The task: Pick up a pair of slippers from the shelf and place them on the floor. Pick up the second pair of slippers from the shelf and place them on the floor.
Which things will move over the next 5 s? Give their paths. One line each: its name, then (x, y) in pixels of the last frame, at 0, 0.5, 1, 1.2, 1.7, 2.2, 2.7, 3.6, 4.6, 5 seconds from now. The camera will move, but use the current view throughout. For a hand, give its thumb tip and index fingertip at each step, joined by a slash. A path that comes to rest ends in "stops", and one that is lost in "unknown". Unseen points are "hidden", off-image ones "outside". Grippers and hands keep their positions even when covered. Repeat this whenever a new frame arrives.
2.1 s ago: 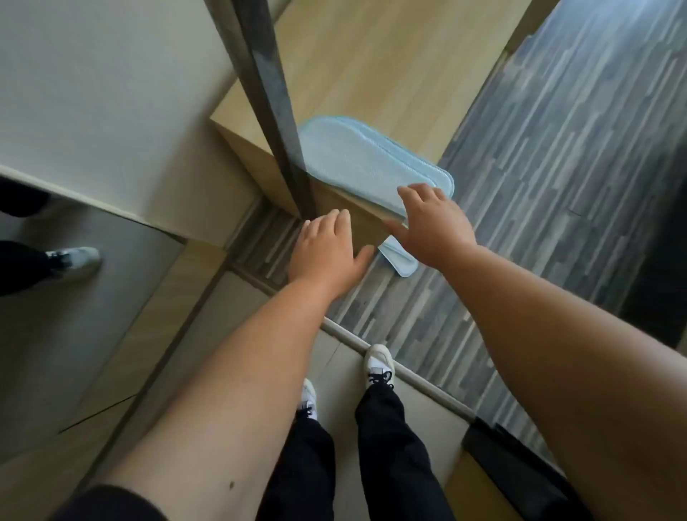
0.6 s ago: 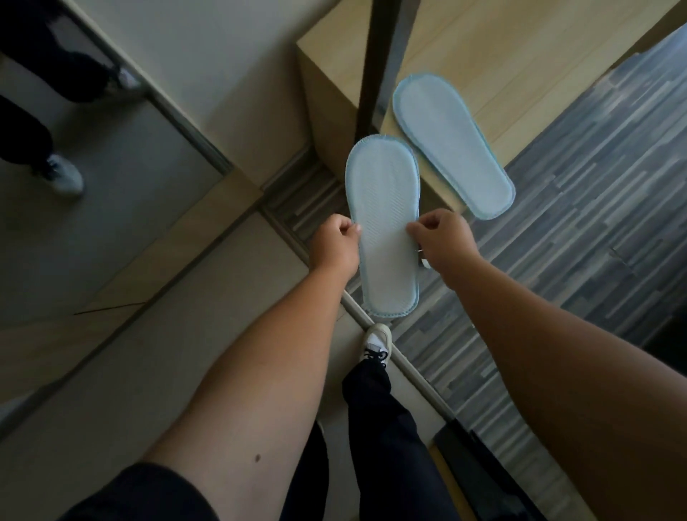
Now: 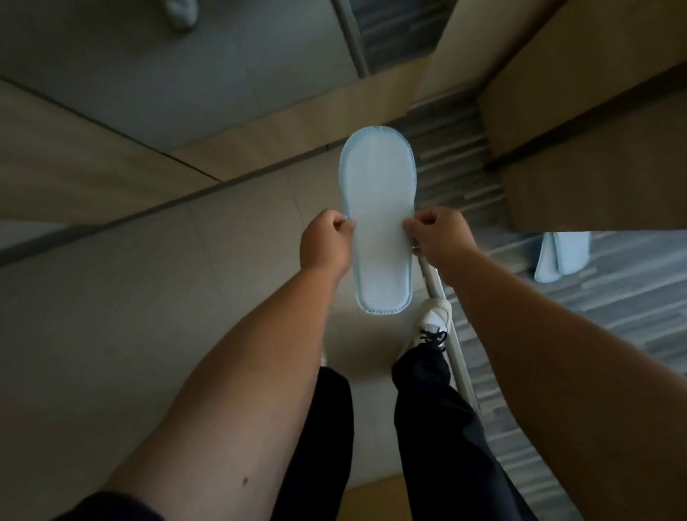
blue slipper with white sole: (380, 220) (369, 198) (374, 176) (368, 176) (375, 186) (377, 185) (377, 185) (376, 179) stops
left hand: (350, 219)/(350, 229) (350, 206)/(352, 211) (373, 181)/(374, 190) (374, 184)/(379, 192) (361, 186)/(363, 190) (359, 180)/(357, 187) (358, 181)/(358, 189) (377, 212)/(369, 179) (594, 267)/(602, 211) outside
right hand: (406, 221)/(408, 229) (384, 198)/(385, 200) (384, 184)/(388, 187) (378, 193)/(375, 193) (384, 182)/(386, 187) (390, 176)/(393, 181) (391, 173)/(394, 177) (394, 222)/(408, 188) (610, 284)/(653, 261) outside

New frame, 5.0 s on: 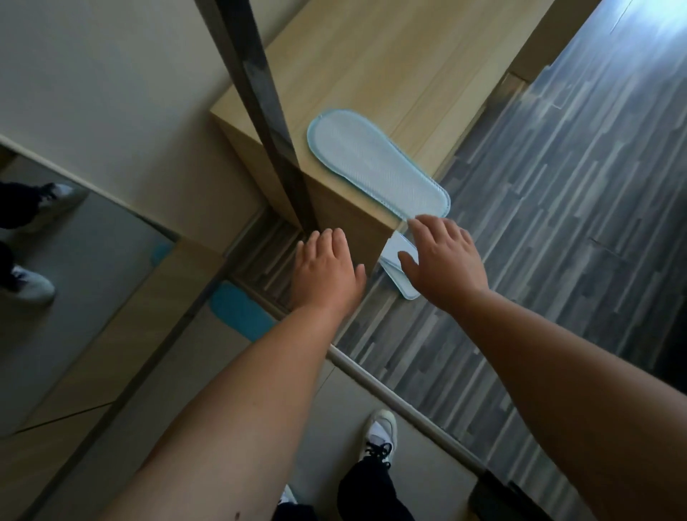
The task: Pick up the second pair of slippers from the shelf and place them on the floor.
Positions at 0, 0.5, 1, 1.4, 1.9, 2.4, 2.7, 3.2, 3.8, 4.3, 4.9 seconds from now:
blue slipper with white sole: (378, 164) (367, 167) (375, 199) (354, 247) (244, 333) (138, 408) (128, 428) (195, 395) (208, 370) (212, 364) (211, 364)
left hand: (360, 261)/(335, 225) (354, 191)/(341, 191) (351, 201)/(354, 210) (329, 260)/(333, 264) (220, 353)/(225, 360) (121, 420)/(132, 415) (112, 437)/(124, 433) (172, 410)/(180, 406) (188, 383)/(195, 381) (191, 375)/(198, 374) (188, 375)/(192, 374)
right hand: (401, 252)/(411, 219) (391, 167)/(402, 151) (402, 189)/(404, 195) (378, 251)/(380, 253) (260, 336)/(264, 341) (140, 411)/(150, 407) (126, 449)/(133, 446) (194, 378)/(199, 374) (208, 357)/(213, 355) (214, 348)/(220, 349) (216, 347)/(221, 347)

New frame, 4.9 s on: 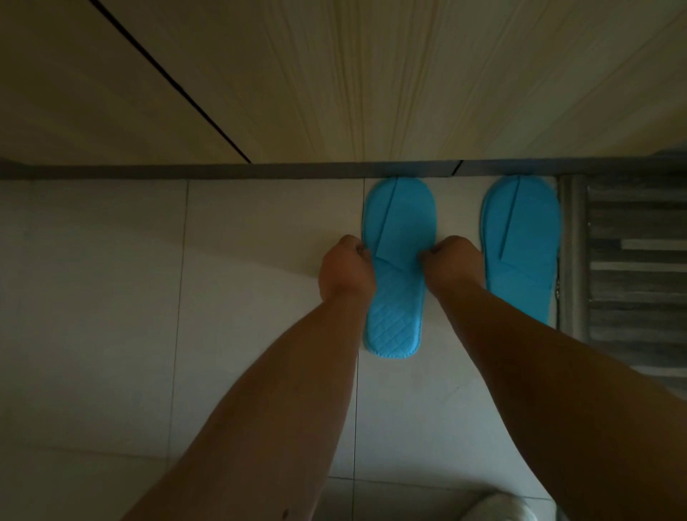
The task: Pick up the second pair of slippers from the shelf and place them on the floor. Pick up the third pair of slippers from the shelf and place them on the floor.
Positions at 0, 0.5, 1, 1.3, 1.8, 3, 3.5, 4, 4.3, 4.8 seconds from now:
left hand: (361, 246)/(361, 247) (379, 299)/(363, 259) outside/(544, 325) outside unknown
right hand: (430, 254)/(432, 262) (433, 292)/(451, 256) outside outside unknown

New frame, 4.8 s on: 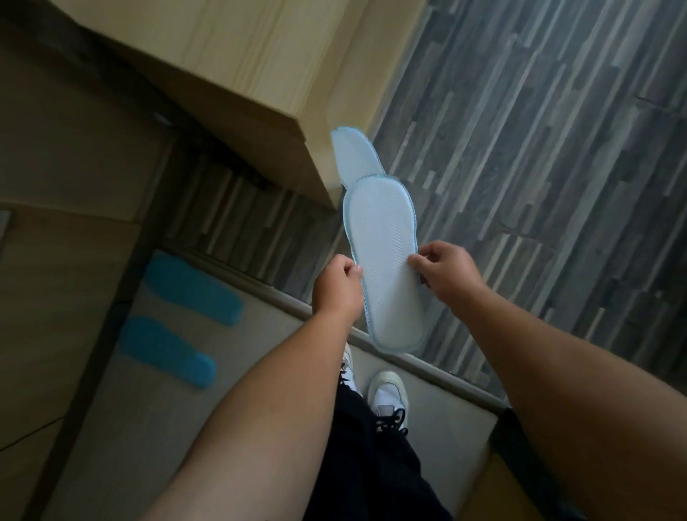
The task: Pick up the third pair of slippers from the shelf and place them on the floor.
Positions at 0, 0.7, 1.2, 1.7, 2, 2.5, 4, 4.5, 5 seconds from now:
blue slipper with white sole: (385, 263) (210, 360) outside outside outside outside (112, 485) (93, 481) (93, 481)
left hand: (357, 264)/(360, 273) (189, 381)/(192, 390) outside outside outside outside (91, 501)/(101, 498) outside outside
right hand: (410, 257)/(411, 261) (228, 344)/(235, 348) outside outside outside outside (104, 471)/(114, 467) (74, 518)/(88, 520) outside

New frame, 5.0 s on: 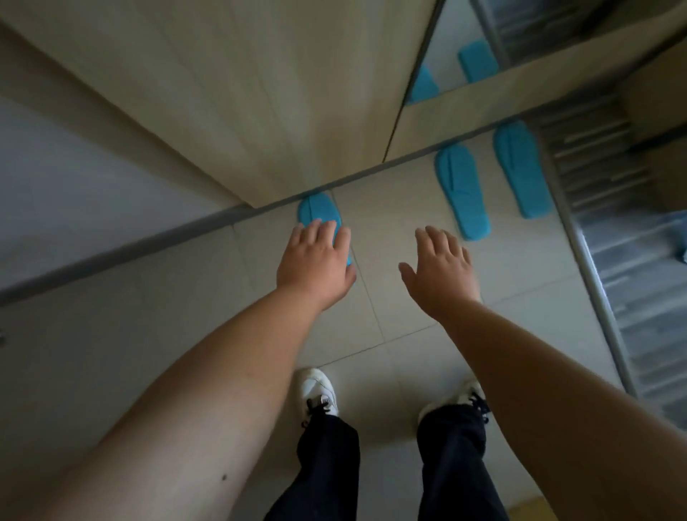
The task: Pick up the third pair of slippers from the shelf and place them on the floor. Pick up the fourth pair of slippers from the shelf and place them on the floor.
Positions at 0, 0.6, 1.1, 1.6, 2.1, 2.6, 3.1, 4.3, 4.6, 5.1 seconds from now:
blue slipper with white sole: hidden outside outside outside outside outside outside outside (635, 204) (362, 255)
left hand: (352, 263)/(339, 230) (568, 311)/(557, 263) outside outside outside outside outside outside (607, 214)/(602, 224) (331, 272)/(337, 280)
right hand: (402, 263)/(421, 228) (601, 317)/(637, 291) outside outside outside outside outside outside (666, 205)/(655, 219) (385, 248)/(390, 258)

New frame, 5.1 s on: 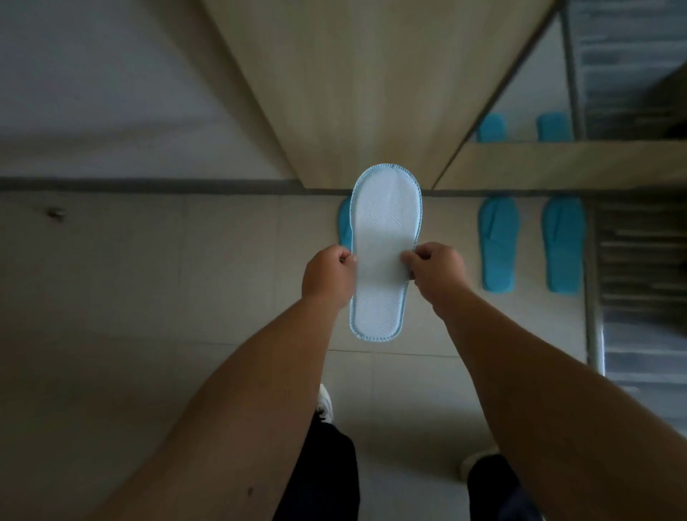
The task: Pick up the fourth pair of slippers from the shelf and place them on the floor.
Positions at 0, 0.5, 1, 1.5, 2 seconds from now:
blue slipper with white sole: (382, 252) (314, 250) (311, 260) (290, 259) (293, 245)
left hand: (350, 257)/(352, 266) (285, 258)/(286, 258) (288, 251)/(299, 257) (266, 248)/(275, 254) (273, 235)/(278, 241)
right hand: (404, 254)/(406, 265) (327, 250)/(329, 259) (324, 251)/(321, 248) (303, 249)/(308, 255) (309, 234)/(308, 239)

